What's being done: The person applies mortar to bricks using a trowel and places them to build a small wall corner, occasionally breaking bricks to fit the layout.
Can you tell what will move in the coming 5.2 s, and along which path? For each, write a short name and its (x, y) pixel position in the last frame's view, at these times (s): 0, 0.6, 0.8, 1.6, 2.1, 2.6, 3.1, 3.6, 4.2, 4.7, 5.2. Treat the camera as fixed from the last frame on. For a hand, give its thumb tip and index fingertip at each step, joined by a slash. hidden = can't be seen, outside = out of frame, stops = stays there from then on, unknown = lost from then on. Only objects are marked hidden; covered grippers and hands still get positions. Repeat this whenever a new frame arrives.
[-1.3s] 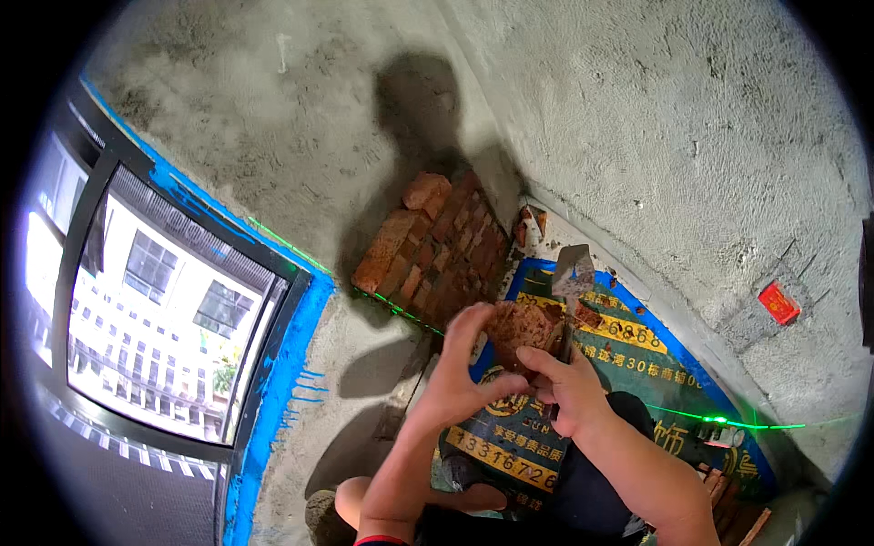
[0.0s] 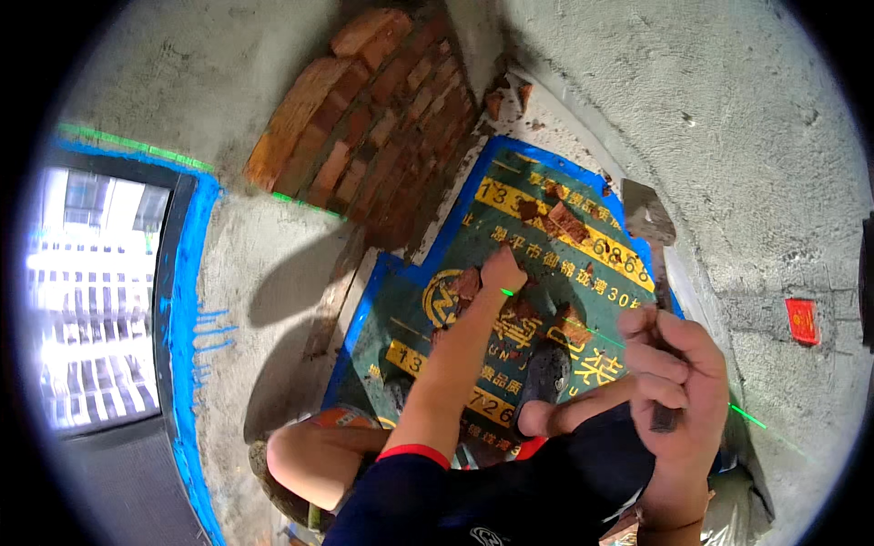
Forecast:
metal brick cleaver: (655, 266) (631, 277) (597, 260) (589, 240) (557, 237) (546, 253) (544, 242) (571, 232) (481, 102) (446, 81) (421, 126)
small red brick piece: (505, 257) (400, 25) outside (409, 17) (414, 14) (427, 9) (419, 11) (408, 5) stops
left hand: (524, 274)/(507, 248) (411, 32)/(395, 28) outside (424, 22)/(394, 5) (423, 27)/(423, 5) (430, 26)/(428, 7) (425, 20)/(410, 13) (413, 15)/(398, 10) (361, 417)/(363, 411) (361, 427)/(355, 406) (367, 416)/(364, 402)
right hand: (673, 316)/(652, 316) (619, 328)/(610, 333) (586, 320)/(583, 339) (580, 334)/(574, 339) (549, 332)/(545, 346) (548, 338)/(531, 357) (537, 340)/(547, 359) (541, 317)/(539, 346) (480, 134)/(466, 153) (434, 99)/(431, 122) (424, 162)/(409, 194)

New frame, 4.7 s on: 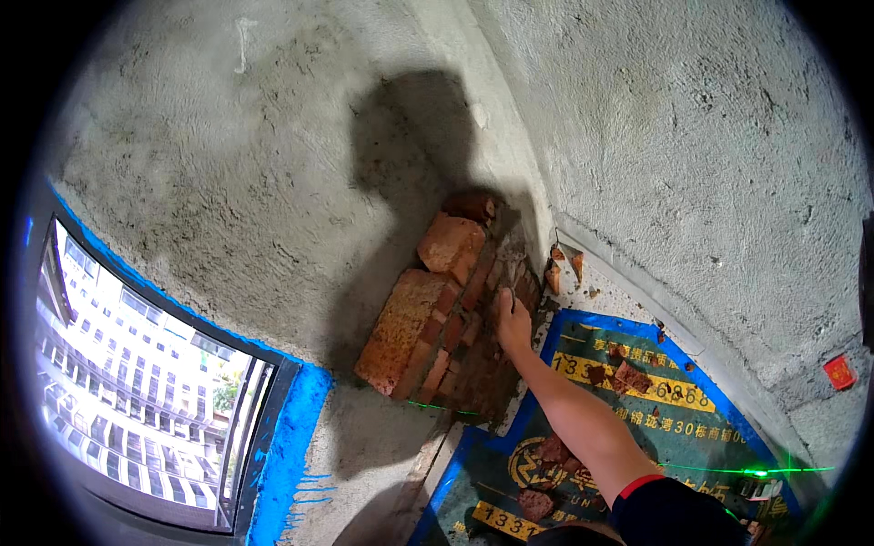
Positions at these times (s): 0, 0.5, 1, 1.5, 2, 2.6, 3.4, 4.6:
metal brick cleaver: (511, 270) (499, 322) (506, 213) outside outside outside outside outside
right hand: (504, 291)/(501, 308) (505, 355)/(494, 383) (534, 272)/(543, 283) outside outside outside outside outside

